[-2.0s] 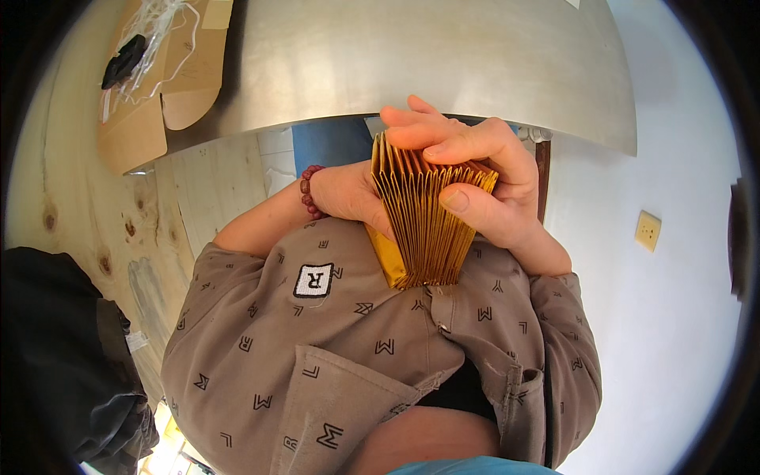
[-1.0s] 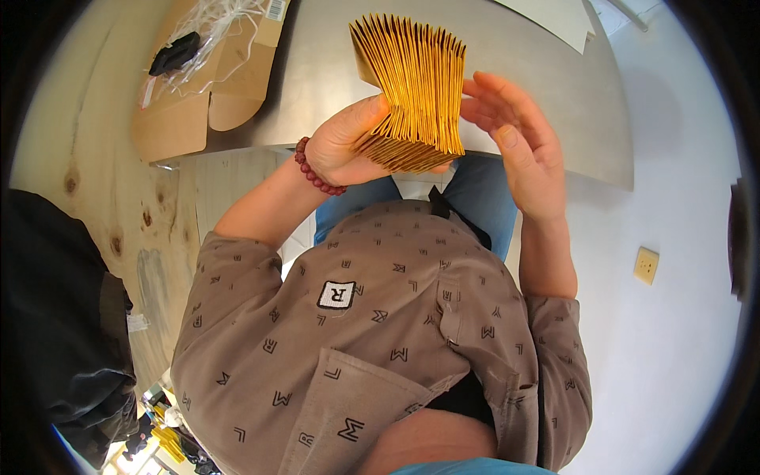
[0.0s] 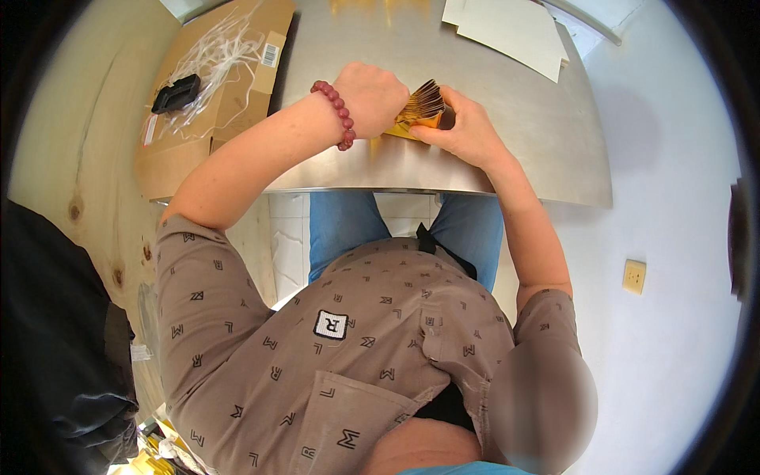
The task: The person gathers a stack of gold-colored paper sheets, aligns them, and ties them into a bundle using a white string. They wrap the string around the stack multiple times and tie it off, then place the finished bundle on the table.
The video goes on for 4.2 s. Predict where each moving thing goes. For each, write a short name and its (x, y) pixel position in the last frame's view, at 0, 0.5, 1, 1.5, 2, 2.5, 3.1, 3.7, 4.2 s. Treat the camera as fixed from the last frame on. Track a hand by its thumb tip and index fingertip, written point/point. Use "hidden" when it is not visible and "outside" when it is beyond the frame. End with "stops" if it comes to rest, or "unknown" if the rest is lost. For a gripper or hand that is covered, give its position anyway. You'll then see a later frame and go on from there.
stack of folded gold paper sheets: (418, 110) (401, 112) (407, 107) (397, 105) (398, 110) (401, 111) (430, 95) (445, 101) (478, 133)
left hand: (384, 121)/(379, 105) (380, 139)/(369, 70) (386, 117)/(377, 95) (393, 118)/(383, 91) (393, 113)/(385, 91) (387, 114)/(383, 78) (427, 122)/(405, 74) (435, 120)/(418, 76) (463, 159)/(465, 106)
right hand: (414, 133)/(424, 102) (416, 126)/(426, 105) (422, 120)/(450, 70) (419, 113)/(407, 79) (417, 109)/(407, 82) (412, 126)/(416, 107) (429, 118)/(419, 101) (513, 142)/(543, 92) (458, 131)/(506, 113)

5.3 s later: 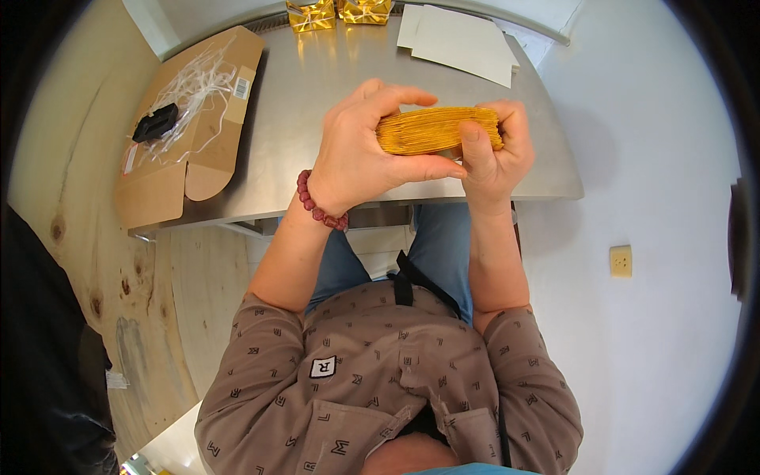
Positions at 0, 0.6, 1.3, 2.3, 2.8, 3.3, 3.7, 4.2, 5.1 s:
stack of folded gold paper sheets: (437, 129) (418, 135) (406, 150) (381, 156) (381, 143) (370, 146) (373, 150) (373, 144) (363, 129)
left hand: (452, 169)/(423, 110) (426, 164)/(400, 128) (417, 175)/(386, 137) (384, 185)/(365, 145) (367, 171)/(359, 124) (365, 144)/(371, 116) (377, 150)/(385, 125) (373, 156)/(385, 118) (343, 147)/(335, 112)
right hand: (445, 121)/(473, 119) (436, 143)/(447, 85) (420, 149)/(432, 82) (405, 176)/(406, 137) (410, 163)/(417, 129) (373, 169)/(380, 140) (373, 177)/(385, 146) (379, 170)/(392, 152) (398, 154)/(402, 113)

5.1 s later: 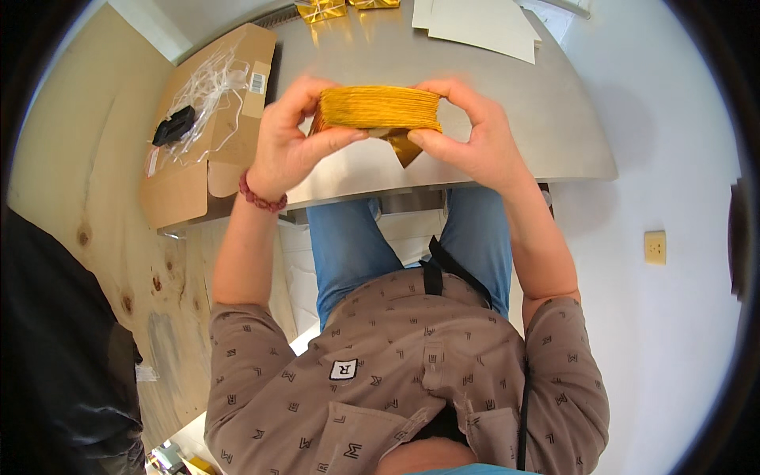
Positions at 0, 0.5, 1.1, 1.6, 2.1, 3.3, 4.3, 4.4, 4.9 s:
stack of folded gold paper sheets: (380, 114) (371, 104) (423, 156) (420, 219) (413, 266) (430, 266) (405, 83) (407, 72) (426, 65)
left hand: (360, 134)/(349, 99) (357, 139)/(327, 109) (395, 190)/(374, 113) (429, 240)/(412, 226) (419, 281)/(419, 260) (430, 299)/(410, 277) (392, 97)/(366, 75) (402, 96)/(363, 73) (424, 99)/(385, 65)
right hand: (419, 138)/(419, 94) (407, 121)/(426, 57) (436, 146)/(426, 105) (429, 217)/(411, 173) (429, 253)/(406, 217) (429, 275)/(415, 230) (442, 78)/(449, 44) (447, 66)/(448, 35) (435, 46)/(456, 26)

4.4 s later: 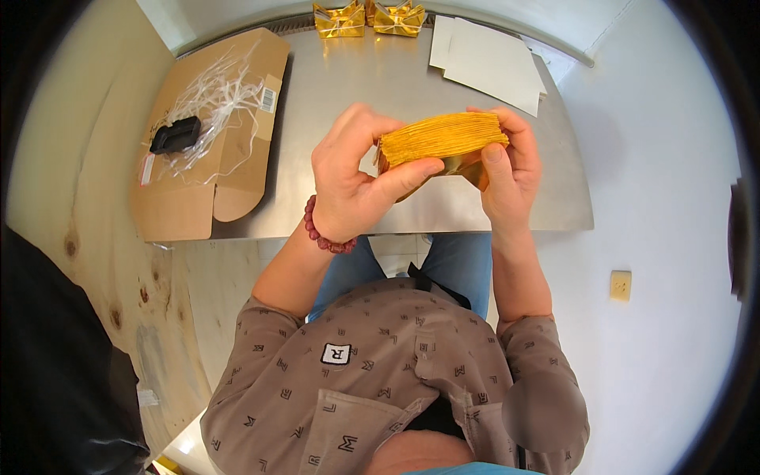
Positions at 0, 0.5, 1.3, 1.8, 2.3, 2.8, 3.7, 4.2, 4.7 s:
stack of folded gold paper sheets: (442, 142) (464, 145) (451, 138) (448, 138) (390, 155) (267, 225) (165, 241) (156, 210) (160, 168)
white string: hidden hidden hidden hidden hidden hidden hidden (208, 44) (183, 51)
left hand: (434, 167)/(402, 138) (456, 177)/(429, 140) (448, 168)/(432, 124) (454, 176)/(434, 129) (397, 168)/(381, 148) (251, 242)/(251, 224) (133, 258)/(157, 237) (134, 213)/(149, 193) (123, 182)/(149, 156)
right hand: (478, 143)/(483, 109) (478, 130)/(495, 105) (431, 141)/(478, 111) (461, 128)/(480, 113) (424, 120)/(417, 108) (275, 70)/(280, 69) (223, 63)/(217, 63) (198, 31)/(201, 32) (172, 29)/(186, 32)

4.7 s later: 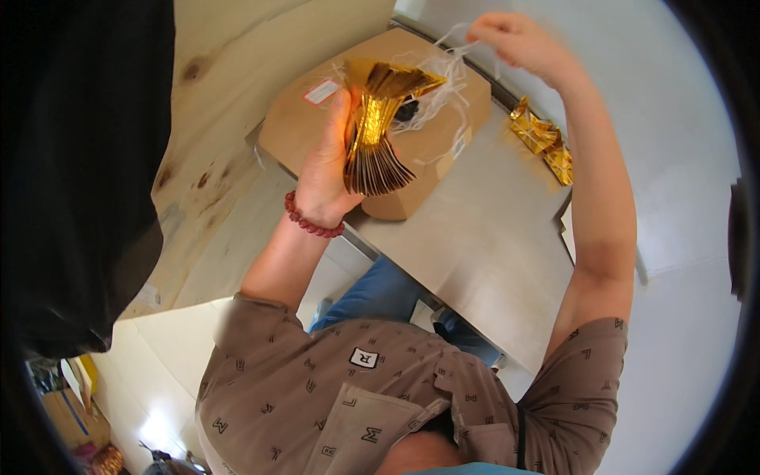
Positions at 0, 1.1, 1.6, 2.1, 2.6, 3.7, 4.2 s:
stack of folded gold paper sheets: (378, 122) (390, 38) (547, 213) (542, 250) (549, 216) (531, 321) (524, 332)
white string: (457, 50) (568, 167) (582, 234) (578, 236) (549, 246) (534, 310) (532, 319)
left hand: (332, 90)/(374, 100) (364, 27)/(375, 29) (537, 211)/(538, 195) (540, 261)/(543, 233) (558, 207)/(546, 210) (509, 325)/(532, 300) (497, 326)/(523, 308)
right hand: (473, 26)/(471, 38) (662, 223)/(660, 216) (593, 247)/(595, 260) (601, 258)/(594, 265) (547, 314)/(539, 314) (577, 290)/(581, 290) (581, 306)/(594, 301)

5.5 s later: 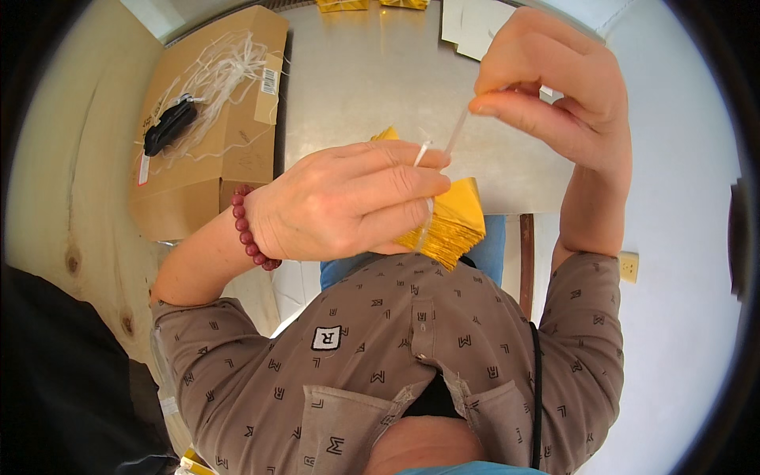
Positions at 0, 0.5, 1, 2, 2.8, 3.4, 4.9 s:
stack of folded gold paper sheets: (437, 216) (428, 178) (431, 202) (417, 196) (397, 153) (396, 149) (408, 184)
white string: (432, 172) (419, 156) (416, 174) (415, 167) (401, 140) (392, 142) (410, 171)
left hand: (404, 234)/(412, 197) (397, 195)/(403, 161) (400, 232)/(413, 181) (403, 220)/(409, 166) (390, 171)/(394, 131) (373, 179)/(380, 128) (375, 195)/(401, 174)
right hand: (471, 103)/(489, 92) (474, 124)/(493, 113) (470, 26)/(464, 12) (442, 95)/(440, 107) (423, 167)/(417, 139) (429, 165)/(426, 137) (400, 149)/(410, 150)

